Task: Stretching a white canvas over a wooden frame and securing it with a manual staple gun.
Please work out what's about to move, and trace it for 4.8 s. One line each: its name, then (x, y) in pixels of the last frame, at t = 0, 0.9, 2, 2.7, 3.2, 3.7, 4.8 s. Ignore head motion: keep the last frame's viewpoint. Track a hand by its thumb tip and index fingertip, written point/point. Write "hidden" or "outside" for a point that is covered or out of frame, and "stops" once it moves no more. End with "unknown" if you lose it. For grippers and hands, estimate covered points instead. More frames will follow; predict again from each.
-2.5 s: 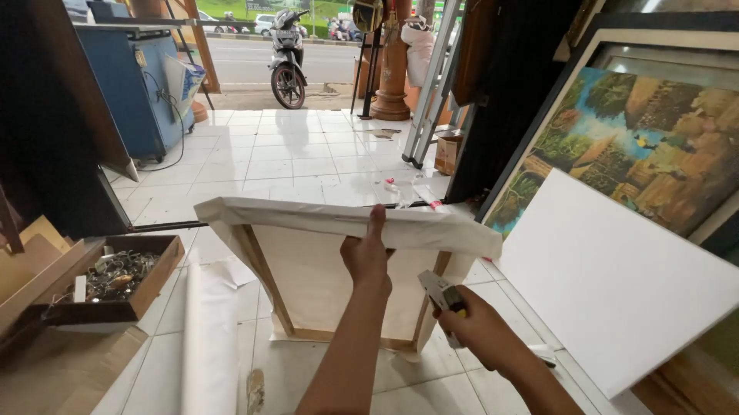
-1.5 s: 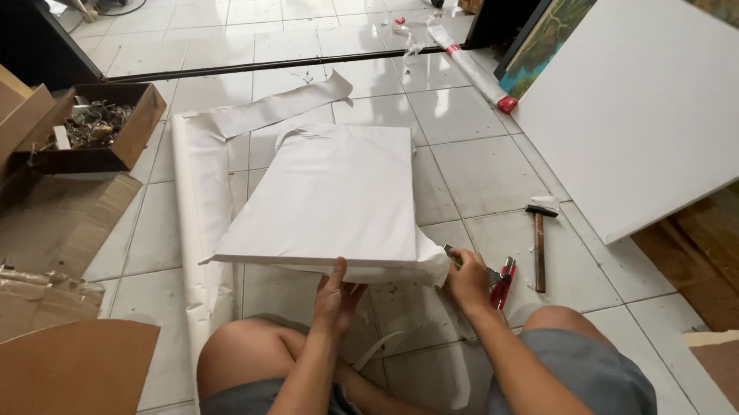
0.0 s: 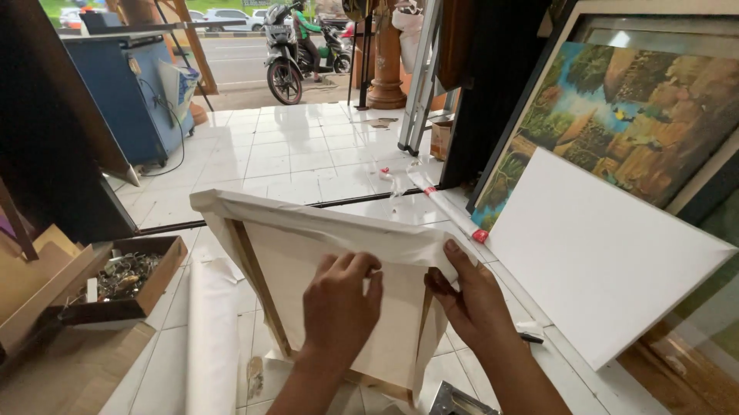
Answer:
metal staple gun: (462, 403) (462, 403) (462, 403) (462, 403) (462, 403) (462, 403) outside
left hand: (373, 274)/(374, 270) (407, 223)/(405, 199) (428, 218)/(425, 212) (429, 217)/(428, 215) (407, 228)/(413, 211) (409, 247)/(415, 208) (427, 230)/(414, 226)
right hand: (455, 248)/(439, 256) (450, 239)/(453, 259) (447, 234)/(447, 249) (439, 226)/(435, 235) (436, 227)/(441, 225) (436, 238)/(439, 249) outside

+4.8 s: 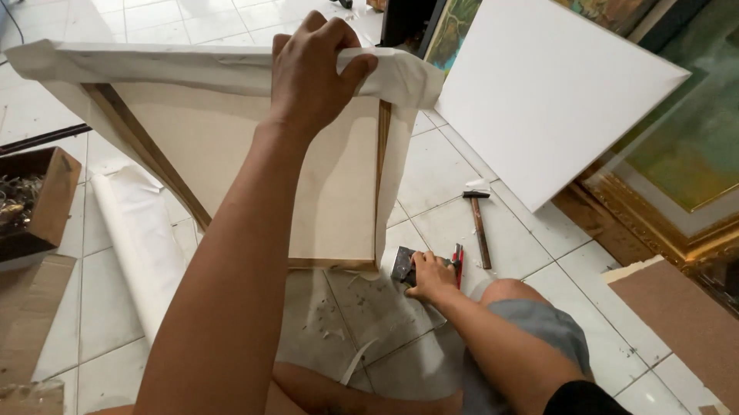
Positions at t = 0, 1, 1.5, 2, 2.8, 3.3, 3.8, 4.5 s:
white canvas on wooden frame: (260, 156) (252, 147) (247, 148) (259, 148) (309, 208) (325, 236) (351, 211) (362, 210)
metal staple gun: (416, 267) outside (374, 11) (406, 65) (450, 247) (487, 284) stops
left hand: (372, 57)/(354, 53) (368, 21)/(353, 12) (363, 19)/(350, 11) (266, 38)/(252, 22) (346, 256)/(344, 243) (367, 287)/(367, 283) (325, 303)/(336, 295) (334, 305)/(351, 297)
right hand: (409, 293)/(417, 259) (388, 82)/(408, 83) (380, 87)/(406, 81) (398, 120)/(408, 119) (425, 251)/(442, 243) (394, 299)/(383, 286) (424, 241)/(422, 239) (394, 256)/(394, 281)

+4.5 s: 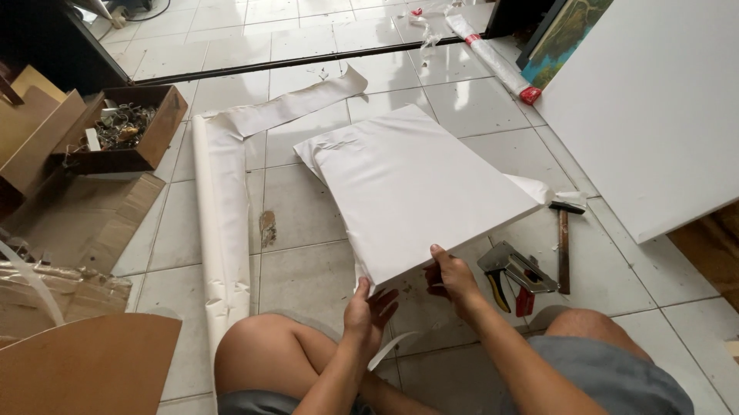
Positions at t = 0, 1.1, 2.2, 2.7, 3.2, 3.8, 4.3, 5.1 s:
white canvas on wooden frame: (413, 191) (409, 191) (411, 204) (421, 207) (380, 191) (366, 193) (370, 191) (363, 190)
left hand: (361, 279)/(380, 278) (385, 277)/(383, 270) (387, 259)/(384, 249) (345, 249)/(355, 238) (361, 255)/(361, 245) (379, 259)/(368, 250) (389, 259)/(375, 239) (381, 251)/(370, 238)
right hand: (435, 246)/(429, 272) (438, 248)/(426, 257) (435, 238)/(419, 240) (505, 216)/(496, 223) (448, 245)/(439, 255) (453, 242)/(453, 250) (477, 231)/(457, 233) (454, 237)/(447, 239)

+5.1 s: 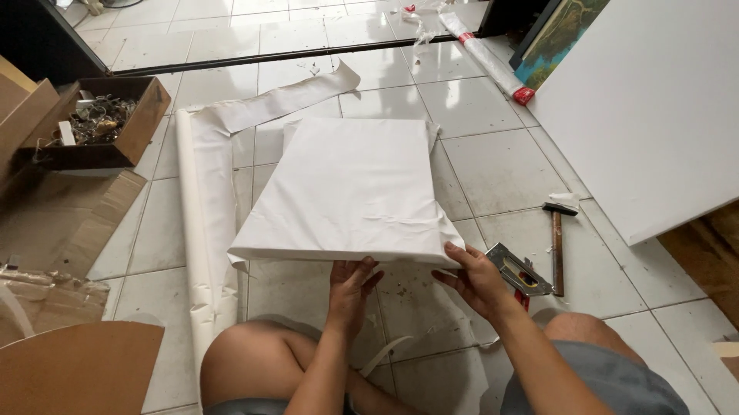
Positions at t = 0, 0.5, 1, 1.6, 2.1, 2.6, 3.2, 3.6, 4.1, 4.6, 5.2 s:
white canvas on wooden frame: (352, 193) (354, 189) (339, 103) (322, 47) (325, 37) (328, 35) (325, 40) (326, 37) (325, 39) (324, 43) (316, 51)
left hand: (371, 258)/(360, 243) (364, 242)/(361, 231) (361, 51)/(366, 85) outside outside outside outside outside outside outside outside
right hand: (448, 244)/(441, 244) (490, 231)/(451, 221) (542, 54)/(515, 73) outside outside outside outside outside outside outside outside

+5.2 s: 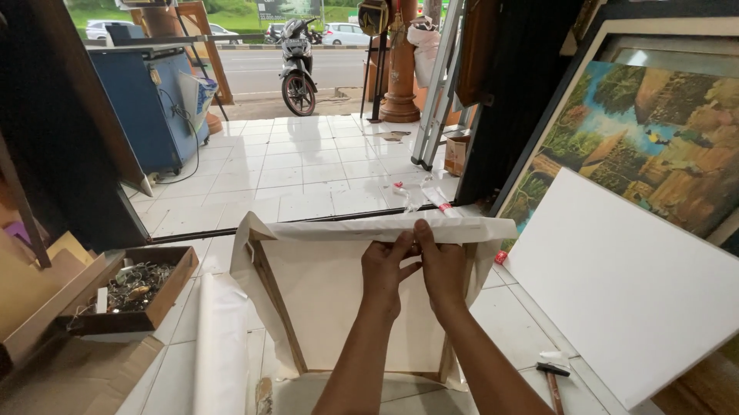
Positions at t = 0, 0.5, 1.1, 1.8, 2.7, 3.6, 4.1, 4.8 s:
white canvas on wooden frame: (367, 295) (372, 303) (392, 390) outside (384, 314) (376, 286) (374, 289) (374, 295)
left hand: (411, 231)/(409, 238) (407, 235)/(415, 254) (438, 365)/(426, 369) outside (413, 254)/(417, 284) (390, 209)/(399, 241) (391, 214)/(400, 239) (321, 223)/(334, 239)
right hand: (416, 217)/(413, 243) (430, 239)/(457, 249) (466, 360)/(461, 392) outside (438, 253)/(456, 266) (423, 220)/(416, 253) (420, 216)/(409, 250) (419, 222)/(412, 258)

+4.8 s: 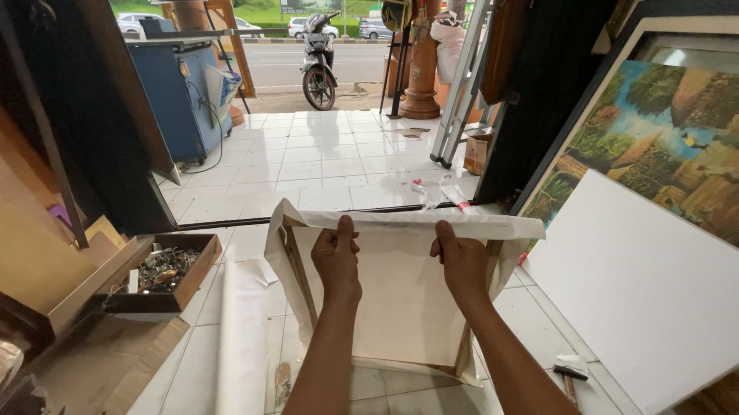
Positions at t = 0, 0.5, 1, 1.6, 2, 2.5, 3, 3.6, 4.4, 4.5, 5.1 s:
white canvas on wooden frame: (395, 290) (396, 289) (398, 285) (390, 284) (389, 281) (387, 279) (391, 280) (387, 285) (393, 285) (393, 285) (403, 355)
left hand: (344, 217)/(356, 234) (345, 216)/(355, 234) (417, 232)/(422, 211) (418, 218)/(416, 209) (419, 216)/(418, 217) (421, 218)/(421, 212) (405, 225)/(403, 232) (414, 216)/(409, 236) (430, 223)/(426, 246) (428, 224)/(425, 249) (440, 333)/(434, 375)
right hand: (443, 220)/(433, 255) (435, 217)/(420, 240) (440, 214)/(426, 238) (438, 213)/(428, 245) (440, 211)/(427, 240) (428, 206)/(419, 239) (429, 215)/(418, 248) (438, 214)/(424, 246) (447, 224)/(436, 253) (457, 223)/(441, 249) (464, 325)/(460, 346)

